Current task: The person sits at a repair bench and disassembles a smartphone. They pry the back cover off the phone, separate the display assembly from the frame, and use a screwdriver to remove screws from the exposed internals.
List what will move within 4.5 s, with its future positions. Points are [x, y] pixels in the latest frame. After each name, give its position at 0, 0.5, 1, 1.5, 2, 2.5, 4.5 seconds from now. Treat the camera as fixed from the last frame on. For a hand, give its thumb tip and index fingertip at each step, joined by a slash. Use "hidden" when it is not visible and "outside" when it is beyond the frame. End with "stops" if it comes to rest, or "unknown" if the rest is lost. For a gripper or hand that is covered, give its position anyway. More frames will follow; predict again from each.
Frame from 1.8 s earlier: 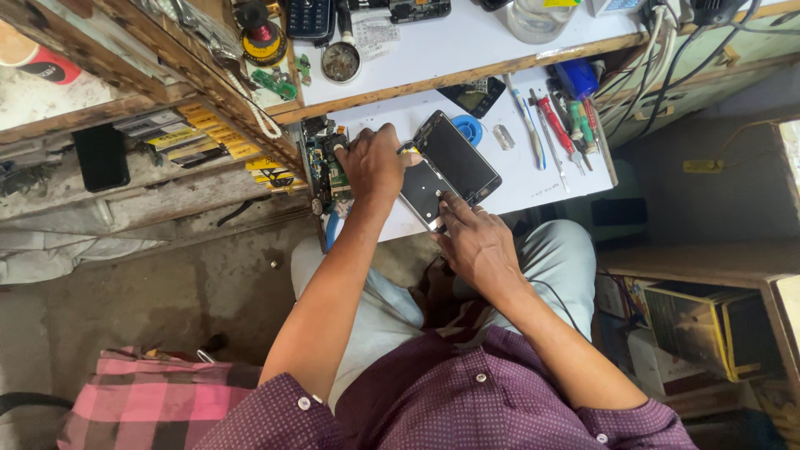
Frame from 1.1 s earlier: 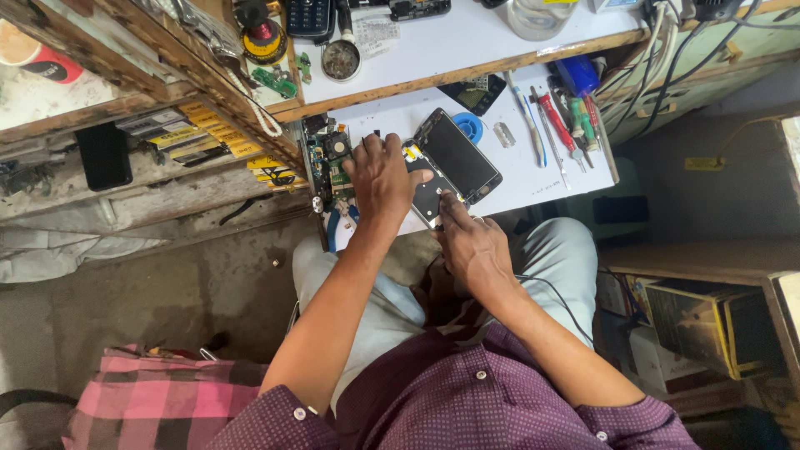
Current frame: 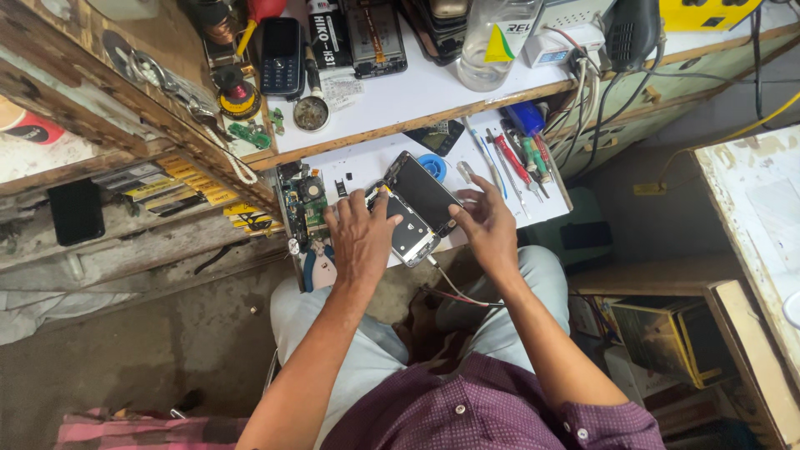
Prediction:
dark smartphone half with black panel: [424, 193] [415, 198] [408, 214] [407, 207] [400, 206] [412, 207] [412, 205]
left hand: [400, 219]/[382, 191] [399, 218]/[381, 191] [396, 222]/[376, 171] [395, 221]/[375, 171] [398, 221]/[360, 172] [398, 223]/[382, 173] [398, 221]/[380, 173]
right hand: [451, 210]/[470, 176] [435, 217]/[435, 197] [422, 238]/[422, 218] [418, 252]/[426, 222] [430, 236]/[431, 219] [456, 212]/[461, 186] [567, 45]/outside

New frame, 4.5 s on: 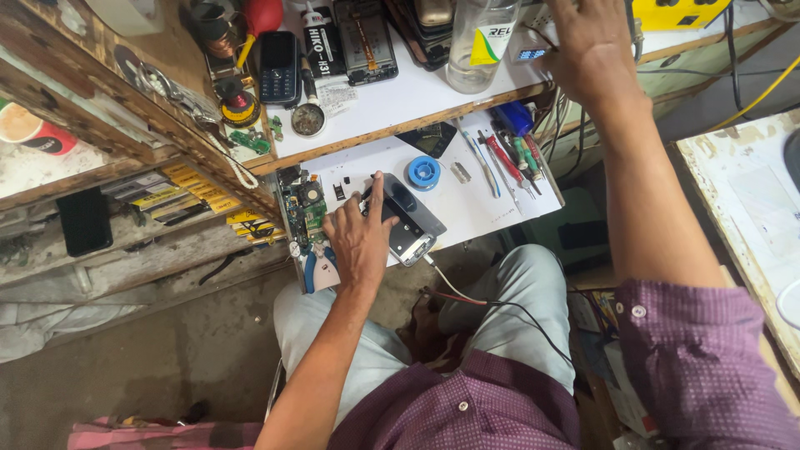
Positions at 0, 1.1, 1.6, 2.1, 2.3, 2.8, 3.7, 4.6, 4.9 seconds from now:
dark smartphone half with black panel: [410, 206] [410, 206] [411, 208] [401, 213] [394, 212] [392, 211] [414, 197] [413, 194] [425, 193]
left hand: [397, 222]/[378, 176] [395, 224]/[378, 176] [395, 225]/[380, 178] [384, 228]/[368, 183] [379, 230]/[363, 183] [376, 227]/[363, 179] [401, 216]/[388, 171] [403, 219]/[370, 171] [401, 221]/[371, 184]
right hand: [551, 47]/outside [465, 244]/[460, 231] [475, 250]/[475, 245] outside [468, 315]/[447, 311] [474, 186]/[480, 184] [428, 235]/[432, 214] [437, 218]/[437, 200] [447, 214]/[447, 193]

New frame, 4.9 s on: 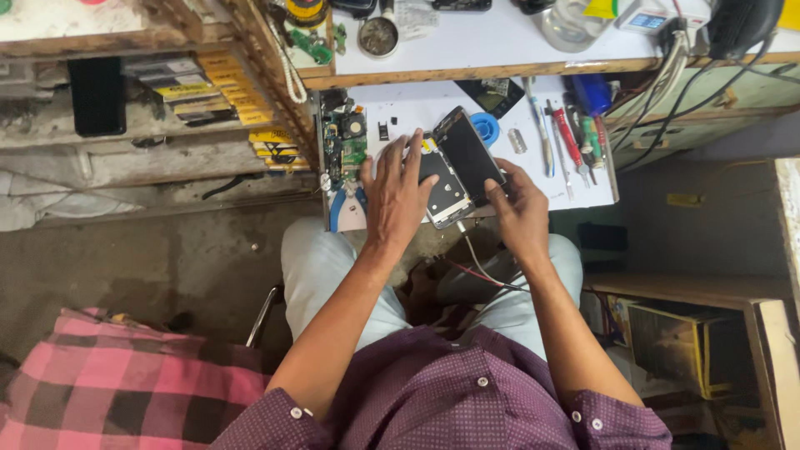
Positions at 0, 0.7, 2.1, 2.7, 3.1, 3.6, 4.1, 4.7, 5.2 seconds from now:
charging cable with white plug: [496, 281] [476, 267] [513, 281] [511, 289] [510, 290] [511, 292] [479, 270] [499, 288] [499, 288]
left hand: [436, 180]/[416, 131] [447, 202]/[418, 144] [446, 206]/[416, 144] [444, 208]/[410, 143] [444, 209]/[409, 142] [444, 207]/[410, 142] [445, 206]/[413, 140] [440, 207]/[431, 179] [432, 211]/[435, 197]
right hand: [488, 183]/[493, 161] [465, 235]/[470, 227] [456, 238]/[463, 228] [456, 240]/[463, 237] [456, 240]/[463, 236] [455, 241]/[463, 234] [489, 259]/[493, 256] [458, 318]/[460, 319] [450, 312]/[455, 317]

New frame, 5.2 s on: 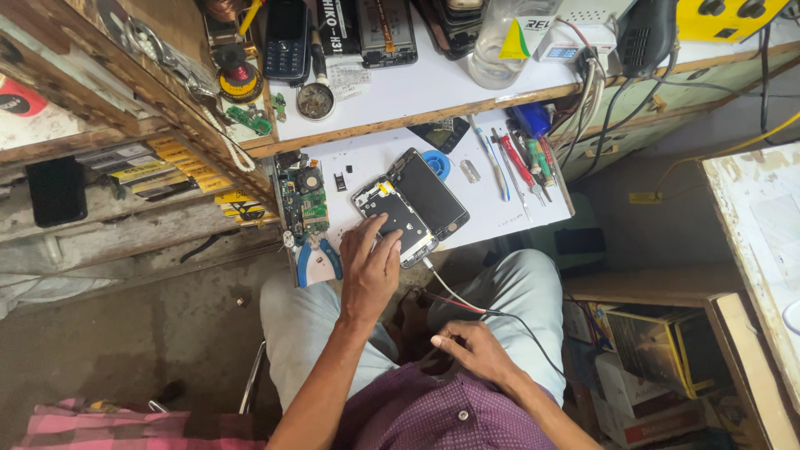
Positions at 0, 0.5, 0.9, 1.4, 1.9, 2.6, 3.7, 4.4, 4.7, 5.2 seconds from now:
right hand: [434, 341]/[441, 344] [432, 341]/[438, 343] [432, 340]/[439, 342] [433, 339]/[439, 341] [432, 348]/[433, 352] [471, 221]/[476, 202] [462, 219]/[460, 207] stops

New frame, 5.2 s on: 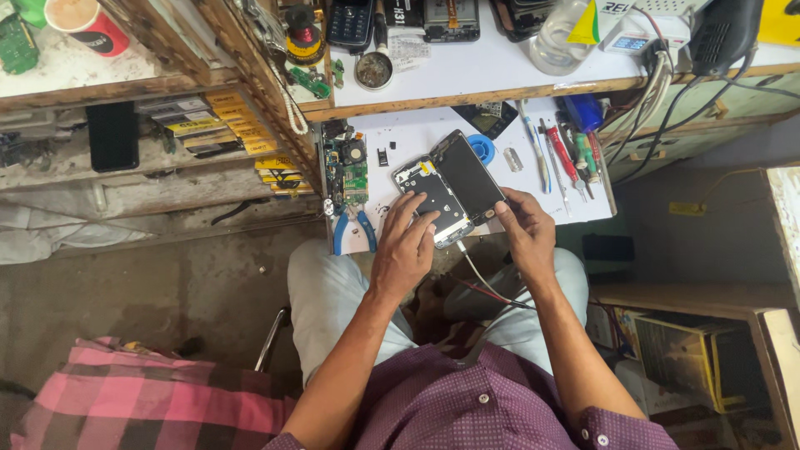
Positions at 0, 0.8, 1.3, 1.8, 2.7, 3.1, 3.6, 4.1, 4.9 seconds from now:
dark smartphone half with black panel: [468, 175] [468, 178] [466, 179] [449, 192] [470, 179] stops
charging cable with white plug: [508, 300] [508, 300] [508, 300] [508, 300] [524, 308] [519, 306] [521, 310] hidden hidden
left hand: [430, 230]/[434, 213] [439, 237]/[437, 216] [439, 238]/[438, 216] [439, 238]/[445, 209] [437, 236]/[453, 216] stops
right hand: [498, 207]/[499, 192] [504, 203]/[498, 188] [498, 207]/[495, 189] [471, 228]/[473, 203] [458, 258]/[467, 247] [456, 253]/[464, 242] [457, 277]/[466, 271] [550, 245]/[554, 243] [562, 149]/[572, 121]

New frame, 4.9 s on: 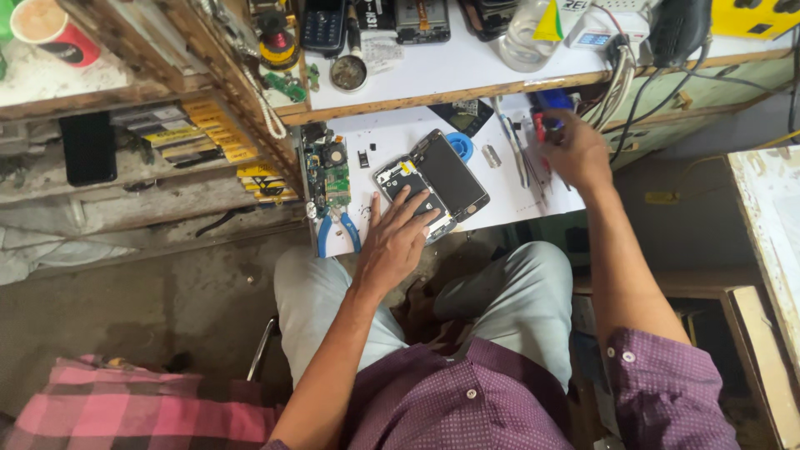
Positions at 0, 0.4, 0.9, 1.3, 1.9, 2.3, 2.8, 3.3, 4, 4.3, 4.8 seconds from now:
red precision screwdriver: [541, 138] [555, 145] [546, 180] [499, 209] [453, 256] [434, 236] [408, 231] [440, 245] [453, 255] stops
left hand: [422, 231]/[435, 212] [421, 232]/[434, 212] [425, 229]/[427, 204] [433, 229]/[434, 223] [415, 283]/[411, 280] [375, 274]/[375, 258] [368, 278]/[369, 264] [387, 266]/[397, 256] [400, 271]/[407, 266] [404, 277]/[409, 269] [408, 278]/[412, 271]
right hand: [538, 142]/[546, 115] [554, 149]/[563, 105] [550, 179]/[570, 137] [507, 209]/[532, 174] [463, 255]/[474, 228] [442, 239]/[459, 222] [419, 234]/[432, 218] [458, 242]/[470, 231] [466, 254]/[480, 243] [468, 257]/[482, 247] [468, 260]/[482, 248]

